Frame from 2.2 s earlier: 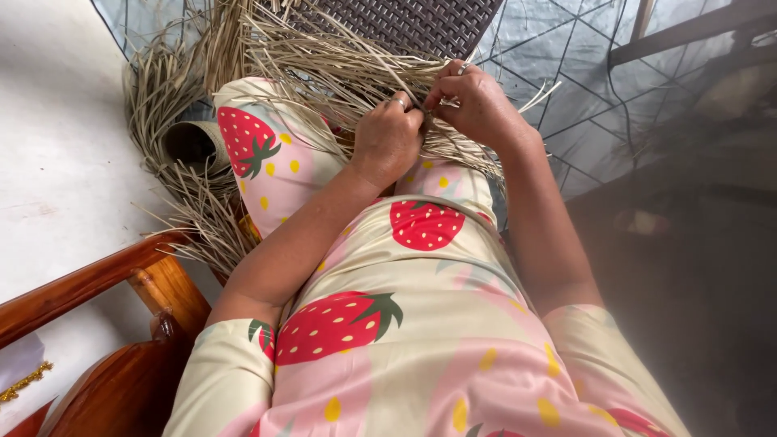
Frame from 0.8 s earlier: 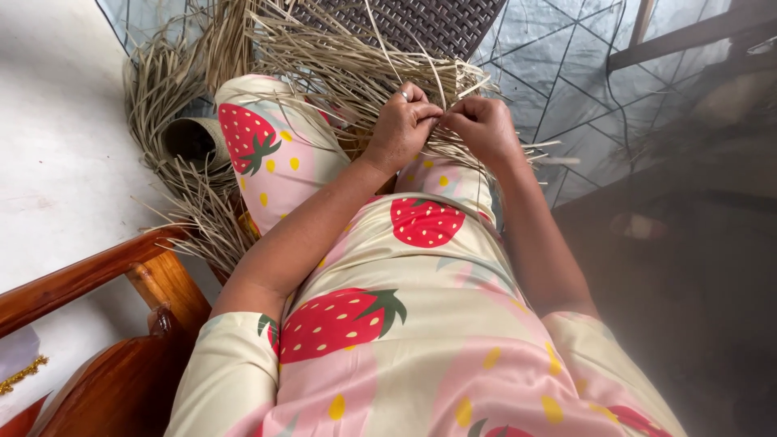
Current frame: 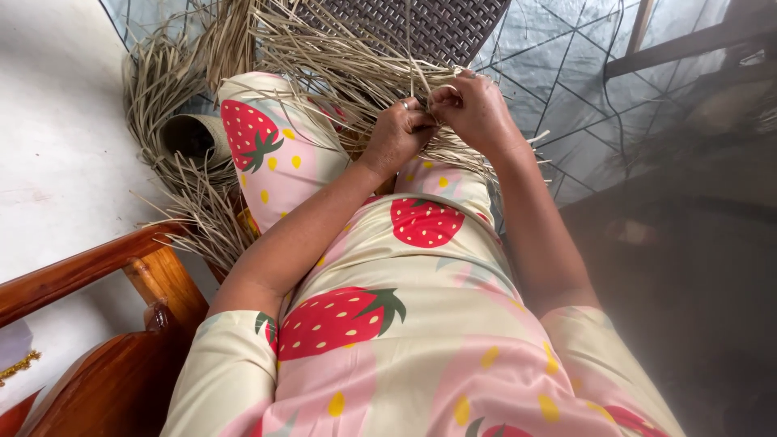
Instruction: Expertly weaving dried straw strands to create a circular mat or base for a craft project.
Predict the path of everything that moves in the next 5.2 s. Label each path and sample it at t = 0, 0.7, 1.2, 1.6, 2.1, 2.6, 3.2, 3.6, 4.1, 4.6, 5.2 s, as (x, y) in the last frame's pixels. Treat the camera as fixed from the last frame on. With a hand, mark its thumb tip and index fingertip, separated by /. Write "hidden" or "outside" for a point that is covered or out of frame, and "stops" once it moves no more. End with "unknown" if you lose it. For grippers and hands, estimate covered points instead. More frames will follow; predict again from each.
left hand: (434, 134)/(437, 130) (434, 131)/(431, 132) (432, 131)/(428, 133) (428, 132)/(429, 128) (428, 116)/(424, 123) (424, 112)/(424, 116) (425, 117)/(428, 117) (432, 122)/(431, 120) (432, 129)/(428, 126) (428, 111)/(429, 110) (385, 151)/(371, 147)
right hand: (440, 110)/(440, 102) (437, 122)/(438, 108) (443, 117)/(450, 108) (435, 119)/(433, 106) (437, 139)/(449, 135) (443, 120)/(445, 110) (606, 70)/(526, 45) (440, 107)/(439, 98) (433, 104)/(447, 95) (374, 187)/(369, 181) (446, 104)/(436, 96)

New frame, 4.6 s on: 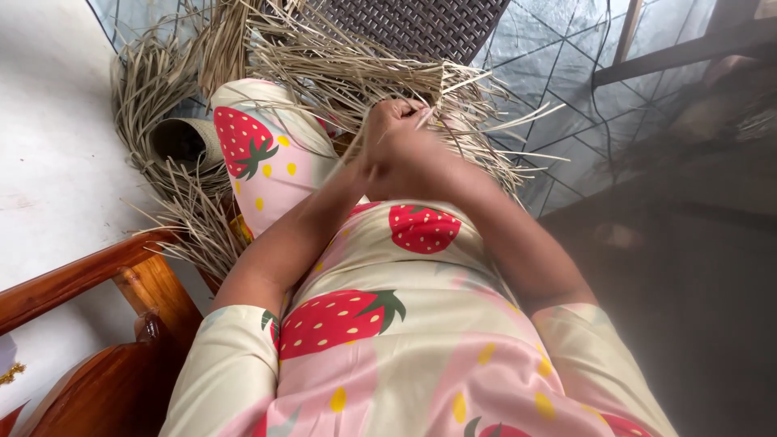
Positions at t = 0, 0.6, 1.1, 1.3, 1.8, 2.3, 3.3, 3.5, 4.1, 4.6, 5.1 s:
partly woven straw mat with loose strands: (422, 92) (405, 96) (407, 93) (411, 94) (408, 97) (407, 102) (403, 98) stops
left hand: (425, 115)/(426, 114) (383, 154)/(369, 151) (395, 114)/(404, 116) (406, 110)/(411, 116) (400, 123)/(409, 126) (392, 124)/(404, 121) (401, 128)/(409, 121) (408, 128)/(413, 122) (413, 130)/(414, 130) (417, 135)/(415, 133) (420, 130)/(416, 130)
right hand: (373, 190)/(368, 185) (443, 108)/(434, 100) (439, 99)/(435, 97) (436, 101)/(433, 100) (434, 109)/(432, 108) (432, 113)/(426, 114) (430, 113)/(424, 107) (424, 117)/(417, 105) (413, 123)/(425, 112) (419, 116)/(413, 105) (421, 113)/(415, 106)

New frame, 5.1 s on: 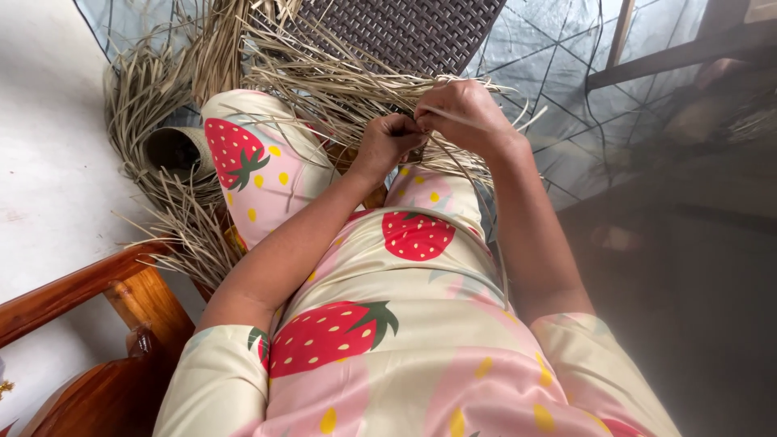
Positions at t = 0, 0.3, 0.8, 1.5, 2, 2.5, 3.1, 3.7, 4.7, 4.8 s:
partly woven straw mat with loose strands: (410, 107) (416, 106) (423, 106) (422, 104) (414, 103) (418, 104) (421, 107) (419, 107) (427, 110) (428, 110)
left hand: (425, 140)/(421, 140) (422, 137)/(422, 135) (426, 135)/(427, 130) (424, 137)/(421, 136) (424, 140)/(423, 140) (420, 132)/(416, 135) (418, 128)/(418, 129) (424, 135)/(421, 136) (424, 121)/(416, 123) (428, 124)/(419, 124)
right hand: (427, 124)/(422, 117) (425, 135)/(433, 132) (440, 124)/(448, 123) (417, 121)/(416, 118) (434, 122)/(427, 115) (435, 133)/(433, 121) (440, 137)/(449, 130) (431, 122)/(431, 124) (445, 124)/(447, 117) (448, 116)/(446, 95)

